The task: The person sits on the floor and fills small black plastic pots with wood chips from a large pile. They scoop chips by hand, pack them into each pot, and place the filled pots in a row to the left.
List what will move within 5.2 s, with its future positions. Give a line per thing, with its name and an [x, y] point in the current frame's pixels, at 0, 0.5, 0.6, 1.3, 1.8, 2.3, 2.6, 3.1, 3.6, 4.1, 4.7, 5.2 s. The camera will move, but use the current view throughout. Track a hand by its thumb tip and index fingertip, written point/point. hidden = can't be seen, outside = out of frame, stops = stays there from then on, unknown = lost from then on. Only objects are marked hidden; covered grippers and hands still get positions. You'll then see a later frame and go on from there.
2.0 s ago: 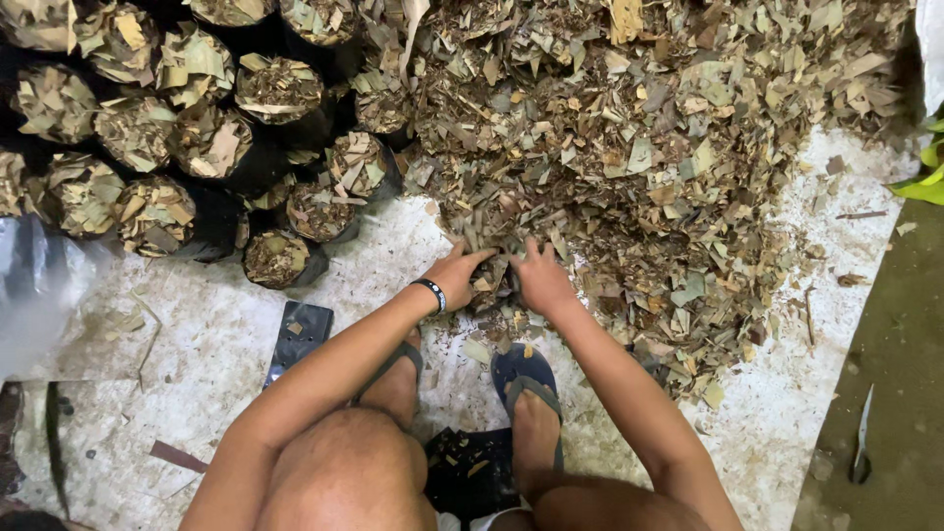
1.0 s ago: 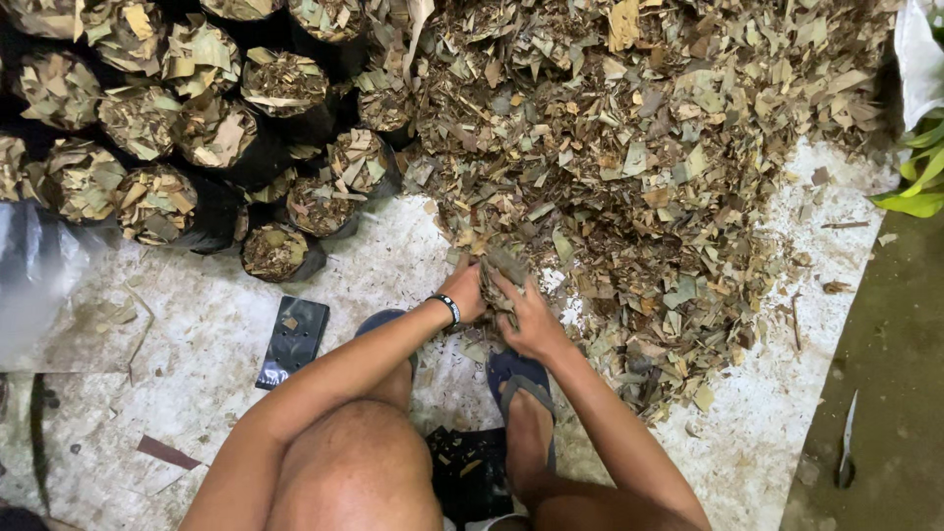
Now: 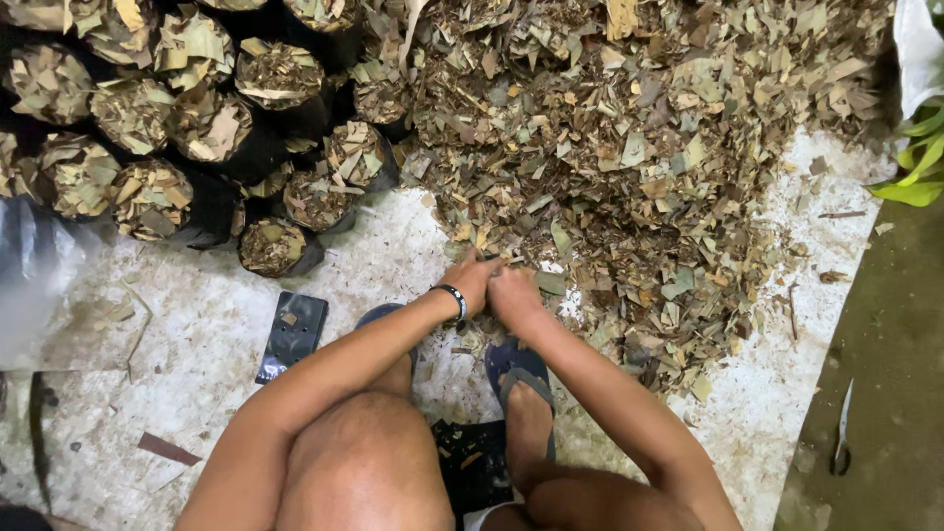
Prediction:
left hand: [481, 292]/[505, 257] [483, 292]/[503, 246] [479, 293]/[503, 248] [479, 289]/[501, 259] [480, 279]/[460, 241] [477, 283]/[476, 244] [474, 283]/[468, 240] [475, 275]/[496, 233] [476, 272]/[496, 239] [482, 288]/[504, 249] [476, 286]/[512, 241] [482, 301]/[497, 238]
right hand: [503, 291]/[501, 290] [498, 285]/[496, 280] [498, 284]/[496, 281] [502, 298]/[503, 300] [511, 288]/[492, 253] [517, 273]/[505, 246] [502, 299]/[479, 277] [511, 283]/[510, 258] [514, 291]/[493, 267] [508, 298]/[490, 279] [504, 289]/[501, 285] [503, 286]/[503, 286]

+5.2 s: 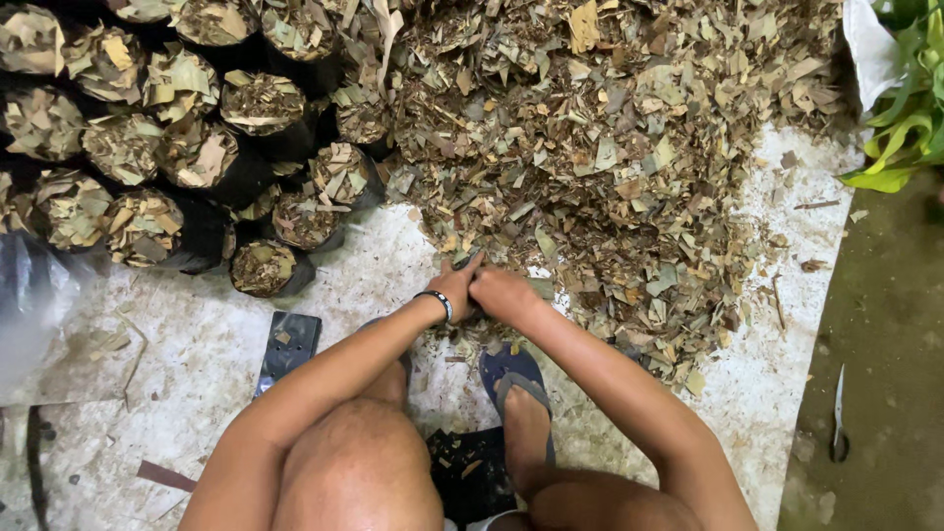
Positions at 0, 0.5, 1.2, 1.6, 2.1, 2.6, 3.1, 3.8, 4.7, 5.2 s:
small black plastic pot: [476, 288] [479, 296] [486, 296] [487, 296] [482, 294] [484, 293] [490, 285] [488, 287] [494, 287] [495, 273]
left hand: [468, 314]/[479, 252] [471, 320]/[493, 263] [471, 295]/[514, 256] [465, 287]/[497, 280] [464, 292]/[496, 272] [463, 292]/[491, 269] [471, 294]/[491, 256] [473, 282]/[480, 253] [484, 290]/[493, 244] [475, 277]/[498, 245]
right hand: [488, 298]/[489, 299] [483, 317]/[475, 295] [577, 280]/[574, 241] [564, 275]/[575, 235] [555, 282]/[557, 235] [540, 305]/[529, 269] [558, 263]/[569, 240] [502, 308]/[493, 267] [515, 297]/[501, 280] [498, 286]/[498, 285]

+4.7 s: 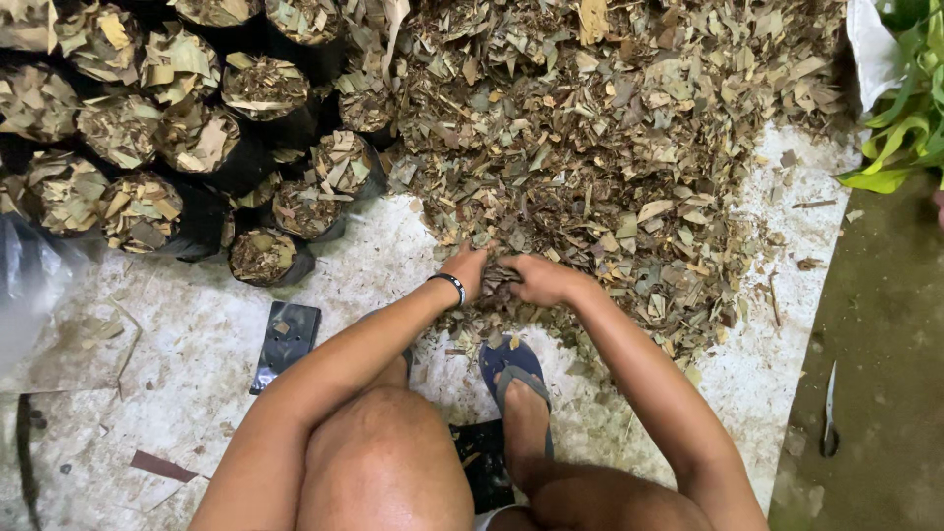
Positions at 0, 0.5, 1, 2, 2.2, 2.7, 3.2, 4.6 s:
small black plastic pot: [496, 282] [497, 268] [496, 276] [479, 278] [477, 278] [477, 261] [471, 253] [478, 273]
left hand: [485, 285]/[495, 239] [477, 272]/[500, 239] [473, 268]/[499, 246] [468, 280]/[503, 246] [457, 280]/[505, 253] [461, 245]/[478, 214] [453, 239]/[464, 220] [468, 275]/[457, 278]
right hand: [518, 292]/[504, 275] [500, 281]/[500, 280] [509, 284]/[502, 280] [490, 283]/[494, 284] [491, 285]/[492, 284] [482, 288]/[496, 274] [495, 290]/[474, 266] [496, 294]/[470, 273]

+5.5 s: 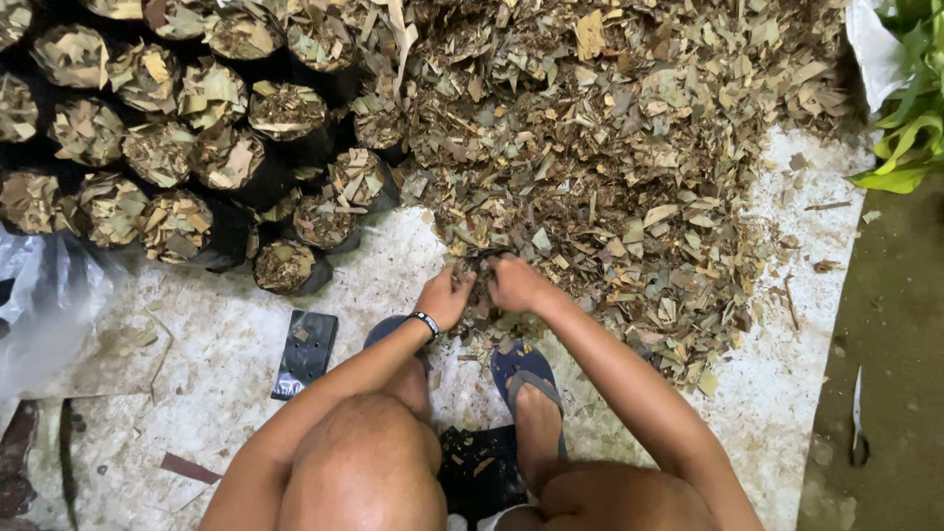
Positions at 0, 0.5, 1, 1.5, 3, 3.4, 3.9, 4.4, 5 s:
small black plastic pot: [479, 282] [484, 279] [493, 272] [492, 275] [488, 279] [498, 291] [498, 291] [507, 299] [508, 297]
left hand: [473, 279]/[459, 270] [477, 265]/[464, 261] [472, 253]/[468, 247] [467, 277]/[459, 269] [475, 294]/[468, 298] [473, 280]/[466, 263] [476, 274]/[504, 255] [491, 299]/[486, 264] [510, 302]/[509, 284]
right hand: [504, 284]/[500, 281] [497, 285]/[480, 263] [494, 300]/[484, 275] [504, 293]/[480, 275] [499, 290]/[498, 283] [547, 269]/[542, 257] [555, 287]/[539, 247] [570, 281]/[560, 244] [558, 273]/[568, 248]

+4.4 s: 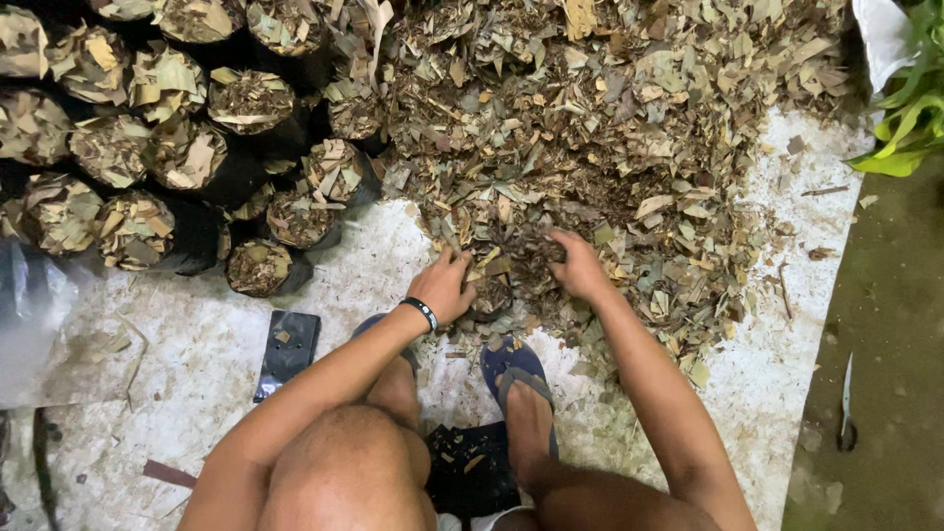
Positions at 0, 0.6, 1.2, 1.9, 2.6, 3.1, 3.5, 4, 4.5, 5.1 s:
left hand: [469, 293]/[464, 256] [489, 296]/[489, 277] [463, 276]/[469, 258] [451, 287]/[465, 252] [453, 300]/[467, 257] [456, 303]/[468, 262] [451, 303]/[469, 261] [452, 310]/[467, 264] [464, 309]/[455, 265] [478, 299]/[485, 282]
right hand: [553, 270]/[544, 232] [541, 263]/[553, 235] [520, 256]/[529, 221] [487, 320]/[461, 283] [508, 281]/[496, 246] [475, 318]/[453, 296] [480, 316]/[466, 303] [492, 312]/[459, 295] [502, 287]/[506, 266] [505, 293]/[505, 286]

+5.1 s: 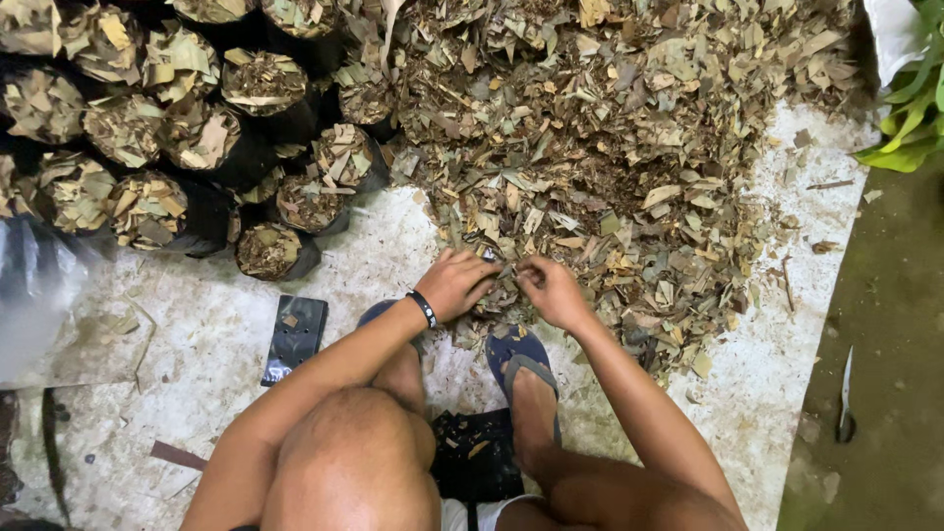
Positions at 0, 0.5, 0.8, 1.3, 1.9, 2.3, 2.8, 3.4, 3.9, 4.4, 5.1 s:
left hand: [489, 286]/[497, 269] [505, 310]/[505, 282] [506, 313]/[500, 288] [498, 294]/[505, 280] [495, 307]/[509, 296] [501, 308]/[498, 303] [502, 292]/[509, 281] [501, 314]/[505, 305] [498, 304]/[516, 287] [458, 289]/[450, 295] [469, 283]/[464, 282]
right hand: [517, 280]/[516, 273] [515, 274]/[514, 266] [517, 280]/[515, 272] [522, 284]/[517, 271] [518, 301]/[520, 305] [524, 297]/[521, 300] [529, 283]/[532, 292] [532, 298]/[530, 306] [529, 309]/[529, 318] [510, 295]/[513, 281] [475, 347]/[469, 304]

